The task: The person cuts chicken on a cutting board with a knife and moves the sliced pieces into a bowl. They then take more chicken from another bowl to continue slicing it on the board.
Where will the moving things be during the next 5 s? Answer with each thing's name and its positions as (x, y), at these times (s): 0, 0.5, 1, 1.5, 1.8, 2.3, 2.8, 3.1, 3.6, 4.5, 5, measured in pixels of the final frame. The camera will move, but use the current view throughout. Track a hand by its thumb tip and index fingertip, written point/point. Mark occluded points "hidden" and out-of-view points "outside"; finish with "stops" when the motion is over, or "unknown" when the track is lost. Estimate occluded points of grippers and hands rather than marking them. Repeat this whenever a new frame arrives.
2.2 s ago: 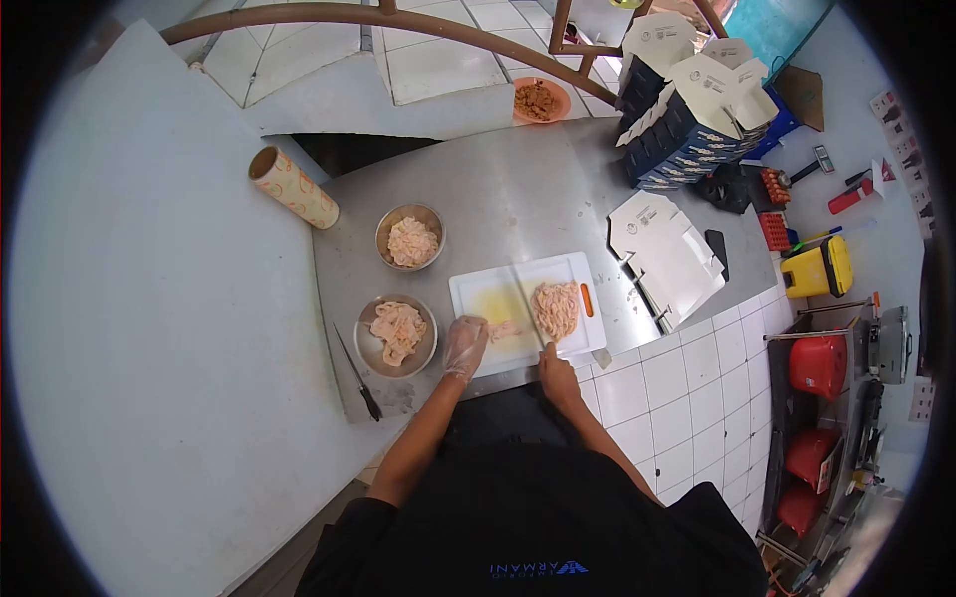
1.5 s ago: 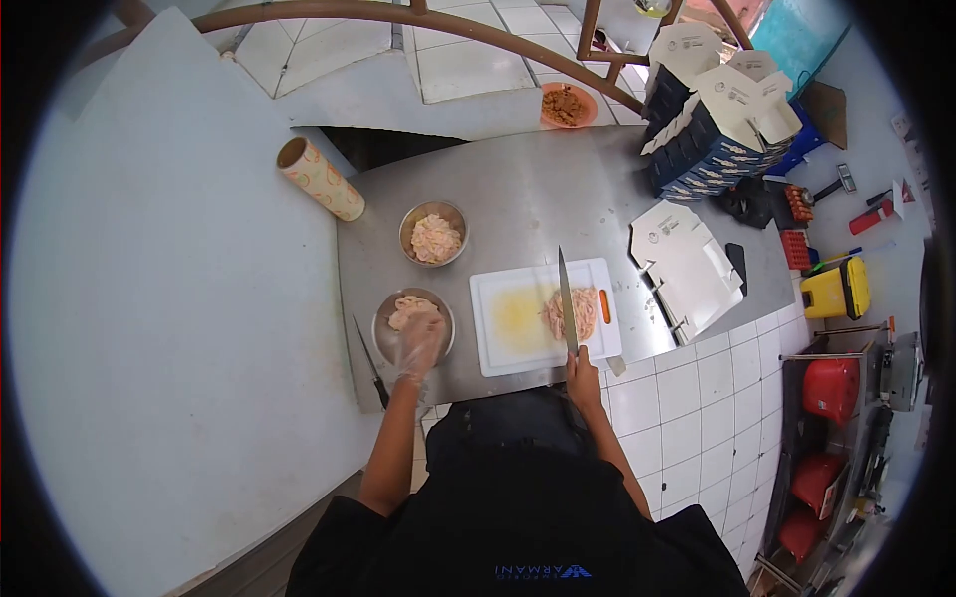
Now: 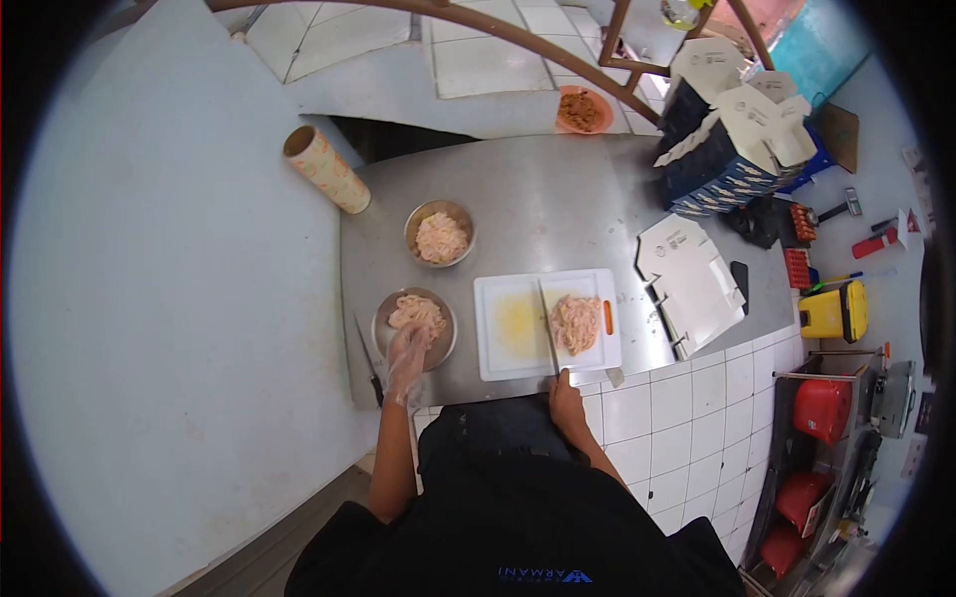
large kitchen knife: (548, 328) (549, 335) (526, 332) (557, 328) (564, 330) (565, 333) (576, 326) (566, 328) (559, 328) (566, 329) (555, 332)
raw chicken piece: hidden hidden hidden hidden hidden (413, 316) (506, 334) (540, 339) (522, 340) (539, 332) (513, 332)
left hand: (428, 331)/(430, 330) (411, 329)/(404, 316) (400, 316)/(396, 313) (402, 327)/(397, 328) (426, 339)/(418, 328) (412, 319)/(413, 316) (507, 323)/(508, 328) (544, 332)/(537, 330) (498, 332)/(496, 324) (551, 342)/(542, 333) (529, 321)/(523, 316)
right hand: (554, 378)/(562, 377) (551, 384)/(560, 380) (541, 379)/(549, 373) (566, 381)/(573, 378) (569, 382)/(576, 381) (571, 385)/(578, 386) (577, 383)/(583, 383) (570, 383)/(576, 374) (565, 382)/(573, 379) (571, 382)/(578, 383) (564, 383)/(570, 382)

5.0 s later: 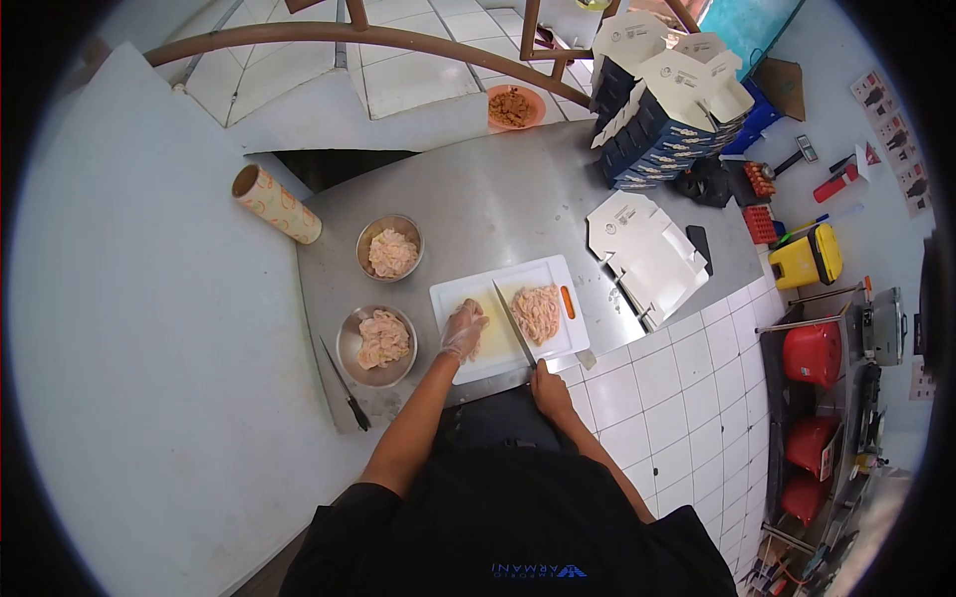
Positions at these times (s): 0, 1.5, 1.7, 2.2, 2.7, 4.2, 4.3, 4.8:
large kitchen knife: (515, 325) (514, 323) (514, 322) (537, 316) (517, 325) (517, 341) (507, 316) (516, 318)
raw chicken piece: (472, 331) (493, 334) (500, 335) (503, 338) (489, 336) (494, 333) (496, 332) (489, 338)
left hand: (486, 318)/(480, 314) (471, 311)/(473, 316) (475, 308)/(478, 313) (510, 318)/(508, 322) (473, 330)/(472, 320) (505, 334)/(506, 325) (506, 335)/(506, 326) (487, 343)/(478, 339)

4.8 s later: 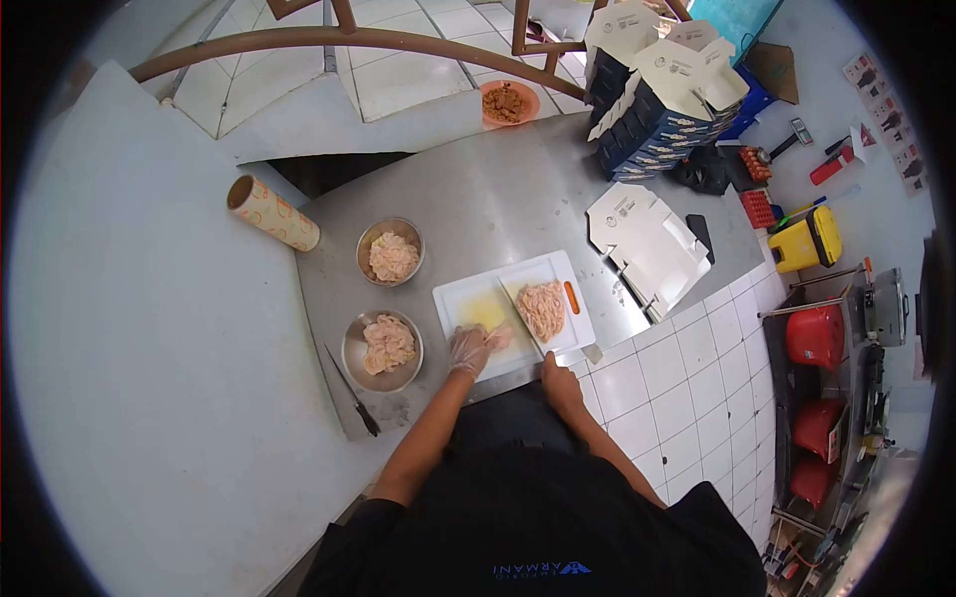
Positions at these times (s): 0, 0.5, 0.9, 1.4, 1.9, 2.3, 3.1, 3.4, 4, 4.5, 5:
large kitchen knife: (521, 316) (535, 304) (513, 317) (497, 308) (489, 294) (508, 329) (511, 326) (511, 326) (518, 322) (512, 335) (503, 314)
raw chicken piece: (494, 337) (507, 324) (482, 335) (487, 324) (492, 328) (483, 335) (498, 338) (470, 346) (498, 336) stops
left hand: (493, 343)/(483, 339) (511, 317)/(495, 333) (461, 346)/(455, 347) (497, 330)/(499, 319) (499, 336)/(500, 327) (500, 339)/(489, 332) (501, 332)/(492, 335) (462, 347)/(455, 351) (503, 337)/(492, 343) (500, 348)/(504, 336) (502, 345)/(509, 330)
right hand: (544, 369)/(551, 364) (551, 361)/(558, 359) (537, 365)/(544, 364) (517, 359)/(524, 352) (509, 345)/(515, 330) (534, 379)/(542, 371) (540, 372)/(546, 368) (536, 375)/(543, 369) (543, 368)/(549, 366) (537, 383)/(544, 380) (522, 369)/(530, 360)

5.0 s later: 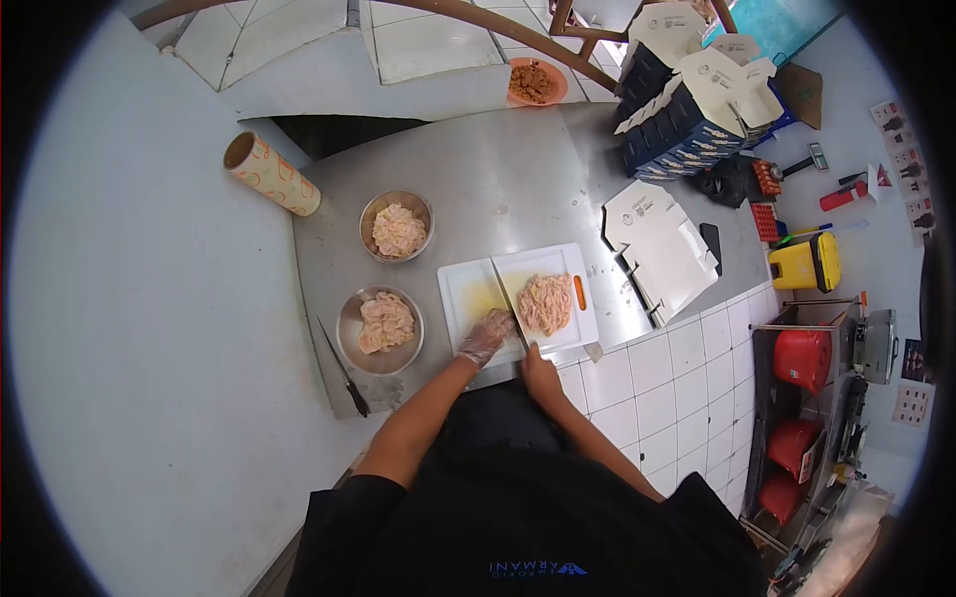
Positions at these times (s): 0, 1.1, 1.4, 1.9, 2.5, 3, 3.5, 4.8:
large kitchen knife: (509, 303) (521, 308) (493, 325) (506, 319) (560, 311) (516, 322) (511, 320) (522, 288)
raw chicken piece: (503, 321) (488, 329) (415, 326) hidden hidden hidden hidden hidden
raw chicken piece: hidden hidden hidden (375, 318) (455, 321) (492, 333) stops
left hand: (504, 335)/(513, 319) (502, 339)/(502, 332) (428, 326)/(425, 320) (373, 327)/(366, 325) (441, 312)/(438, 318) (472, 331)/(467, 334) (509, 337)/(507, 329) (484, 331)/(478, 319)
right hand: (523, 361)/(532, 353) (536, 363)/(545, 356) (523, 372)/(529, 363) (532, 365)/(538, 362) (567, 363)/(571, 367) (539, 372)/(544, 372) (533, 371)/(540, 369) (546, 343)/(552, 333)

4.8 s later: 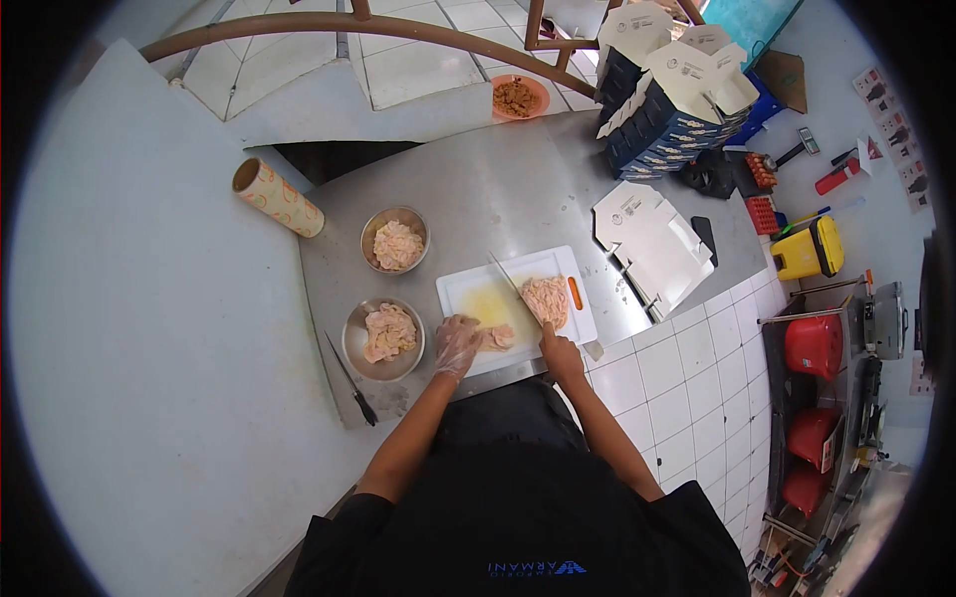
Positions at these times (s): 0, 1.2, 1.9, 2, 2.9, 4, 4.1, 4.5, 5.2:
large kitchen knife: (517, 291) (508, 320) (506, 324) (506, 328) (492, 301) (498, 305) (503, 311) (482, 281) (503, 305)
left hand: (482, 333)/(476, 323) (486, 330)/(476, 337) (492, 342)/(493, 329) (500, 335)/(497, 319) (499, 330)/(497, 321) (500, 325)/(496, 314) (500, 326)/(497, 315) (498, 318)/(496, 308) (502, 322)/(502, 314)
right hand: (544, 342)/(549, 333) (533, 364)/(540, 362) (536, 370)/(543, 368) (536, 373)/(543, 370) (520, 351)/(527, 343) (522, 353)/(529, 345) (527, 360)/(534, 351) (508, 325)/(514, 308) (525, 352)/(532, 344)

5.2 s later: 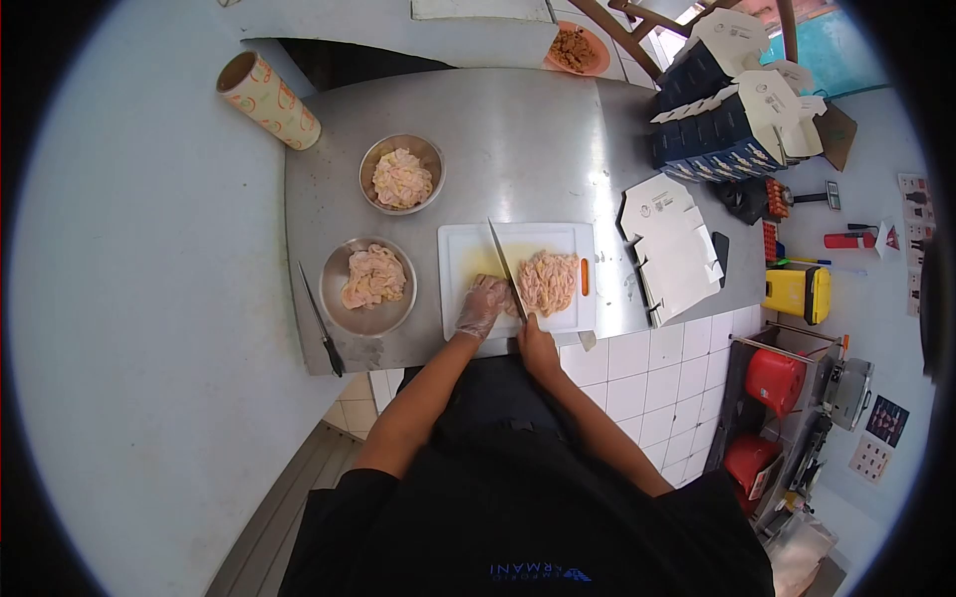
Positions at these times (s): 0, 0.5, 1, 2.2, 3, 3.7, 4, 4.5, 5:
large kitchen knife: (508, 272) (499, 243) (511, 281) (544, 280) (515, 281) (504, 294) (517, 288) (495, 291) (489, 269)
raw chicken piece: (499, 296) (494, 295) (504, 303) (509, 312) (435, 317) (491, 307) stops
left hand: (504, 293)/(506, 284) (502, 303)/(505, 294) (507, 306)/(510, 300) (514, 307)/(497, 312) (464, 317)/(441, 323) (486, 301)/(481, 299) (460, 303)/(464, 293) (492, 309)/(492, 298) (490, 305)/(490, 296)
right hand: (521, 329)/(529, 321) (510, 303)/(518, 294) (521, 340)/(531, 331) (548, 344)/(553, 342) (527, 342)/(534, 338) (526, 350)/(533, 348) (530, 348)/(537, 347) (510, 349)/(517, 345) (500, 329)/(509, 322)

